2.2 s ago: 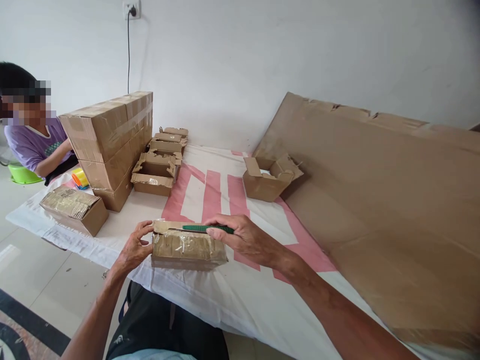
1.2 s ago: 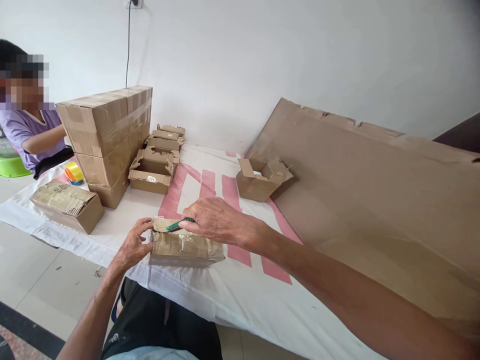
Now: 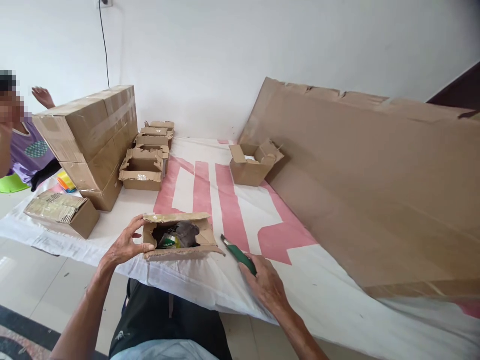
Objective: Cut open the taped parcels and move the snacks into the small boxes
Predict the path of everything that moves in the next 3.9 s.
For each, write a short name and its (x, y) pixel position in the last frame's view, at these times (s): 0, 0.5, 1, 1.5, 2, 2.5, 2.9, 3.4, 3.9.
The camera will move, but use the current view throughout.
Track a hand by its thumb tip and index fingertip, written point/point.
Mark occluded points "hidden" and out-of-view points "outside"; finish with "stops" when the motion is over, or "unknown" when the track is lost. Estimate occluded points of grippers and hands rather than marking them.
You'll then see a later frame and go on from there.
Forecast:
green utility knife: (239, 255) (247, 268) stops
taped cardboard parcel with notched flaps: (180, 238) (177, 231) (174, 244) (172, 242) (173, 242) (173, 243) (172, 243) (177, 244) (177, 247)
left hand: (154, 246)/(155, 222) (156, 254)/(152, 209) (152, 255)/(146, 217) (161, 263)/(144, 214) (161, 258)/(145, 213) (161, 265)/(150, 222) (161, 267)/(151, 225) stops
right hand: (241, 263)/(240, 258) (213, 242)/(206, 237) (210, 239)/(203, 240) (197, 237)/(190, 230) (190, 245)/(187, 235) (197, 233)/(196, 238) (198, 241)/(192, 241) (218, 232)/(223, 244) (144, 213)/(142, 213)

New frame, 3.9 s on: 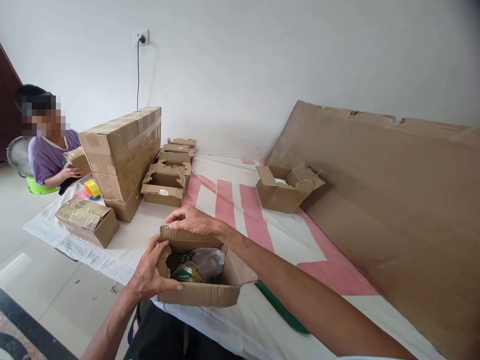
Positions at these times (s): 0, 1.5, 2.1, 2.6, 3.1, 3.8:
taped cardboard parcel with notched flaps: (201, 270) (198, 266) (197, 264) (197, 263) (194, 259) (190, 258)
green and yellow snack bag: (199, 266) (199, 266) (199, 266) (199, 266) (192, 264) (199, 255)
left hand: (185, 290)/(173, 242) (184, 277)/(172, 239) (184, 277)/(173, 237) (182, 276)/(172, 233) (177, 285)/(170, 233) (172, 277)/(165, 229)
right hand: (168, 228)/(164, 227) (166, 225)/(167, 234) (166, 224)/(167, 230) (165, 219)/(169, 220) (203, 271)/(199, 262) (200, 242)/(198, 249)

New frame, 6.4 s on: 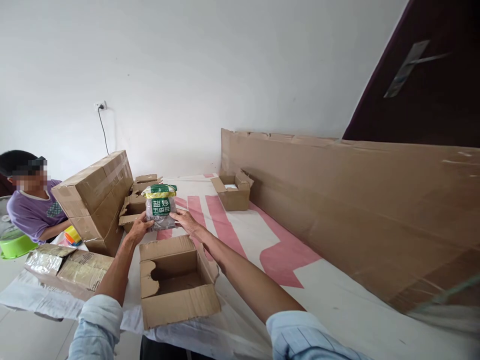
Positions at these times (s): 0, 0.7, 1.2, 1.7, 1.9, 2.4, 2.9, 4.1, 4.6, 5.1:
taped cardboard parcel with notched flaps: (178, 280) (178, 280) (178, 280) (178, 280) (178, 280) (178, 280) (178, 280) (178, 280) (178, 280) (160, 232)
green and yellow snack bag: (161, 206) (198, 203) (230, 212) (232, 214) (232, 215) (230, 208) (198, 205) (147, 206) (166, 197) (166, 197)
small open cardboard box with white label: (133, 211) (133, 211) (141, 205) (146, 201) (146, 200) (148, 197) (150, 193) stops
left hand: (157, 221)/(156, 212) (154, 235)/(155, 230) unknown
right hand: (168, 213)/(170, 216) (201, 218)/(199, 213) (229, 226)/(228, 221) (232, 228)/(231, 225) (232, 228)/(230, 224) (232, 223)/(230, 220) (204, 214)/(204, 216) (247, 255)/(243, 256) (251, 260)/(246, 261) (251, 261)/(246, 261)

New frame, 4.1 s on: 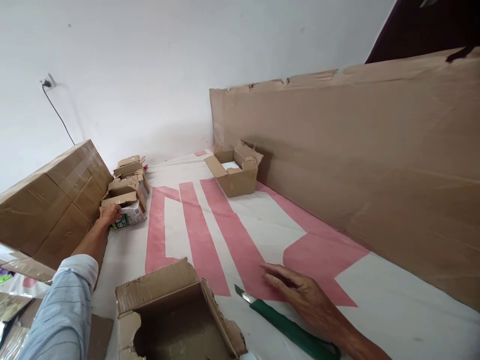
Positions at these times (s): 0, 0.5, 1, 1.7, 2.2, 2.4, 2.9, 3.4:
taped cardboard parcel with notched flaps: (179, 320) (179, 320) (143, 255) (125, 223) (124, 232) stops
left hand: (123, 216)/(120, 211) (149, 252)/(144, 250) (136, 278)/(139, 276) (118, 242)/(120, 233) (92, 321)/(97, 308) outside outside outside
right hand: (265, 273)/(257, 270) (270, 277)/(261, 274) (271, 279)/(261, 275) (275, 284)/(267, 279) (162, 333)/(157, 338) (139, 342)/(140, 350) stops

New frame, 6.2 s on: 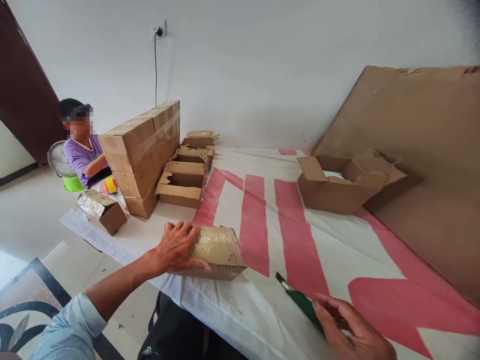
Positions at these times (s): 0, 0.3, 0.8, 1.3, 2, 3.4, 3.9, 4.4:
green utility knife: hidden (309, 307) (322, 319) (285, 292) (233, 253) (213, 242) (206, 248) (195, 240)
taped cardboard parcel with printed top: (209, 252) (208, 253) (209, 254) (213, 258) (209, 255) (195, 256) stops
left hand: (203, 260)/(196, 233) (165, 233)/(168, 231) (175, 244)/(174, 241) (176, 253)/(181, 244) (175, 256)/(182, 240) (171, 246)/(170, 239) (171, 254)/(166, 260) (144, 263)/(143, 272)

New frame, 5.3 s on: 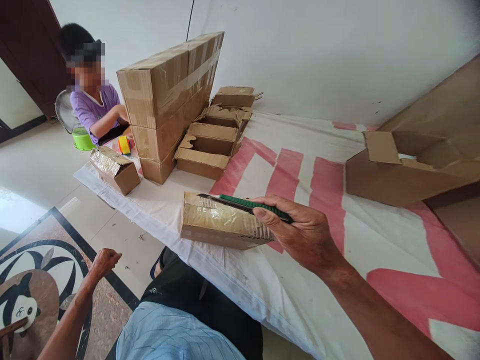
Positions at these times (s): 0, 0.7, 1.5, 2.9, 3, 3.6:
green utility knife: (247, 205) (249, 209) (241, 199) (225, 199) (224, 200) (212, 194)
left hand: (121, 255)/(116, 263) (124, 254)/(124, 254) (171, 213)/(177, 209) (187, 216)/(194, 206) (187, 216)/(194, 206) (185, 213)/(193, 198)
right hand: (251, 208)/(246, 210) (245, 213)/(248, 210) (245, 202)/(243, 204) (231, 199)/(228, 205) (230, 198)/(225, 205) (218, 193)/(223, 200)

